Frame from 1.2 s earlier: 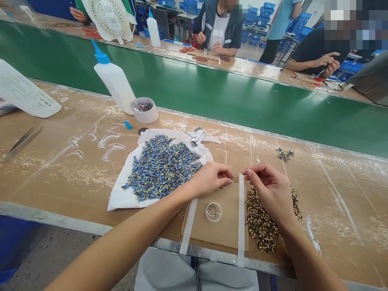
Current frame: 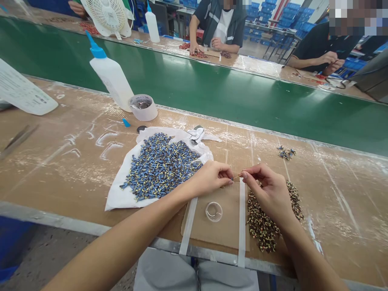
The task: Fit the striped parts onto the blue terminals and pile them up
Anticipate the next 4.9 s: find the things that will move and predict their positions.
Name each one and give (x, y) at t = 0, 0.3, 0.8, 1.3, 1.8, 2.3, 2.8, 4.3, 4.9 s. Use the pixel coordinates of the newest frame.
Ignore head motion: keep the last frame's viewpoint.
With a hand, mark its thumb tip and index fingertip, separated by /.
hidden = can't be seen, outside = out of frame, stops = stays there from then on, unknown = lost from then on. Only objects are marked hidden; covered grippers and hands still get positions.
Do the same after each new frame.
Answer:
thin applicator stick: (238, 177) (237, 177) (216, 210) (216, 210) hidden hidden hidden hidden hidden
small blue terminal: (233, 180) (233, 180) hidden hidden hidden (261, 107) (303, 82) (286, 99) (305, 83)
brown and gold striped part: hidden hidden hidden hidden hidden (294, 109) (322, 74) (304, 90) (333, 69)
left hand: (232, 183)/(234, 183) (231, 183)/(234, 184) (231, 182)/(234, 183) (231, 180)/(232, 182) (222, 171)/(223, 171) (267, 111)/(262, 114) (307, 85)/(315, 88) (280, 97)/(283, 113) (313, 86)/(315, 91)
right hand: (243, 175)/(244, 177) (243, 176)/(243, 178) (232, 203)/(230, 205) (273, 170)/(271, 170) (261, 173)/(255, 175) (302, 111)/(285, 115) (347, 71)/(321, 78) (314, 91)/(316, 114) (338, 74)/(323, 84)

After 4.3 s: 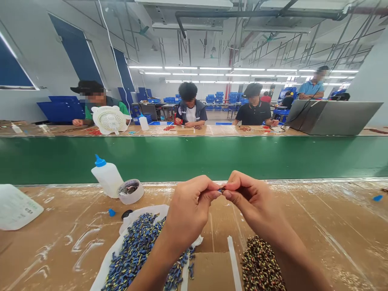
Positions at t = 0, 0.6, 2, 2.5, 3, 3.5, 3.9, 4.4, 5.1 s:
left hand: (216, 190)/(220, 199) (224, 189)/(229, 187) (221, 190)/(224, 205) (215, 197)/(214, 215) (214, 192)/(216, 210) (214, 190)/(217, 206) (216, 189)/(218, 204) (218, 190)/(217, 210) (212, 194)/(215, 207)
right hand: (226, 190)/(234, 199) (227, 186)/(226, 188) (230, 187)/(229, 192) (224, 193)/(226, 203) (222, 189)/(223, 198) (222, 187)/(220, 191) (224, 187)/(223, 191) (226, 188)/(226, 198) (222, 188)/(222, 197)

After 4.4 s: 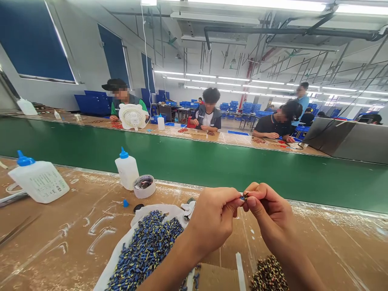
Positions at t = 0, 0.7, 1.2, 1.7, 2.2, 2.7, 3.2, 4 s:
left hand: (241, 198)/(237, 218) (232, 201)/(234, 215) (233, 200)/(233, 215) (232, 203)/(234, 220) (241, 200)/(240, 216) (239, 198)/(239, 216) (235, 204)/(235, 221) (237, 199)/(235, 217)
right hand: (249, 198)/(249, 207) (242, 197)/(242, 206) (244, 197)/(244, 206) (244, 201)/(246, 210) (250, 194)/(247, 200) (250, 195)/(246, 199) (245, 200)/(244, 211) (245, 200)/(243, 206)

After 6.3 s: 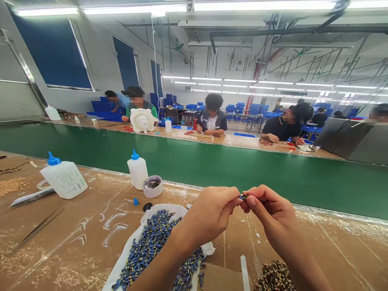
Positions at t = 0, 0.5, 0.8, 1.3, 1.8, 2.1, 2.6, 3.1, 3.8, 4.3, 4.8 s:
left hand: (237, 198)/(238, 214) (237, 202)/(237, 216) (240, 203)/(237, 218) (245, 202)/(242, 220) (245, 202)/(239, 220) (246, 200)/(243, 220) (242, 209)/(238, 221) (243, 203)/(240, 222) (249, 202)/(249, 224) (243, 205)/(245, 223) (248, 200)/(245, 220)
right hand: (247, 199)/(245, 205) (246, 198)/(246, 209) (248, 199)/(249, 211) (251, 200)/(251, 211) (251, 201)/(252, 211) (253, 200)/(252, 210) (250, 203)/(252, 214) (248, 202)/(249, 214) (254, 200)/(253, 210) (249, 200)/(247, 215) (253, 196)/(252, 207)

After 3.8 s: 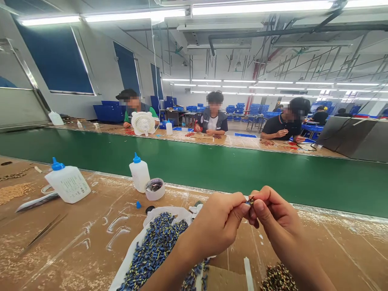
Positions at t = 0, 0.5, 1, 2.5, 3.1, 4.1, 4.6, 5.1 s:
small blue terminal: (249, 202) (244, 204) (247, 200) (288, 219) hidden hidden hidden hidden
brown and gold striped part: (252, 200) (246, 201) (250, 198) (290, 218) hidden hidden hidden hidden
left hand: (250, 205)/(251, 226) (244, 208)/(247, 226) (249, 203)/(247, 222) (176, 251)/(179, 253) (195, 220)/(196, 224) (228, 257)/(230, 259) (233, 252)/(231, 254) (238, 247)/(232, 249)
right hand: (256, 202)/(255, 213) (251, 203)/(249, 217) (255, 199)/(253, 209) (287, 210)/(288, 207) (292, 217)/(290, 220) (235, 249)/(231, 249) (231, 253)/(232, 257) (233, 251)/(231, 248)

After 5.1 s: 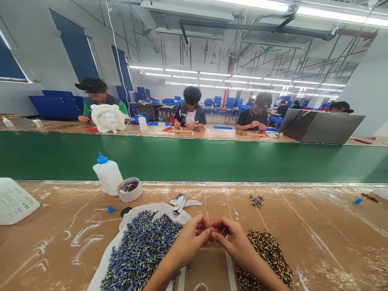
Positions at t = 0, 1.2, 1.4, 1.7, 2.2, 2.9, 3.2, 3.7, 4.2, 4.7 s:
thin applicator stick: outside outside outside outside outside (216, 265) (223, 232) (222, 235) stops
small blue terminal: (212, 231) (216, 233) (217, 232) (218, 236) (219, 237) (218, 240) (222, 243) stops
left hand: (215, 229)/(210, 232) (219, 233)/(218, 232) (219, 233)/(218, 232) (220, 236)/(219, 235) (220, 239)/(220, 237) (221, 241)/(221, 238) (223, 244)/(223, 244) stops
right hand: (212, 233)/(211, 231) (225, 258)/(226, 260) (214, 279)/(214, 280) (207, 287)/outside (205, 288)/outside (219, 258)/(218, 261) (230, 227)/(230, 226) (227, 229)/(227, 229) (224, 232)/(224, 231) (225, 232)/(225, 235)

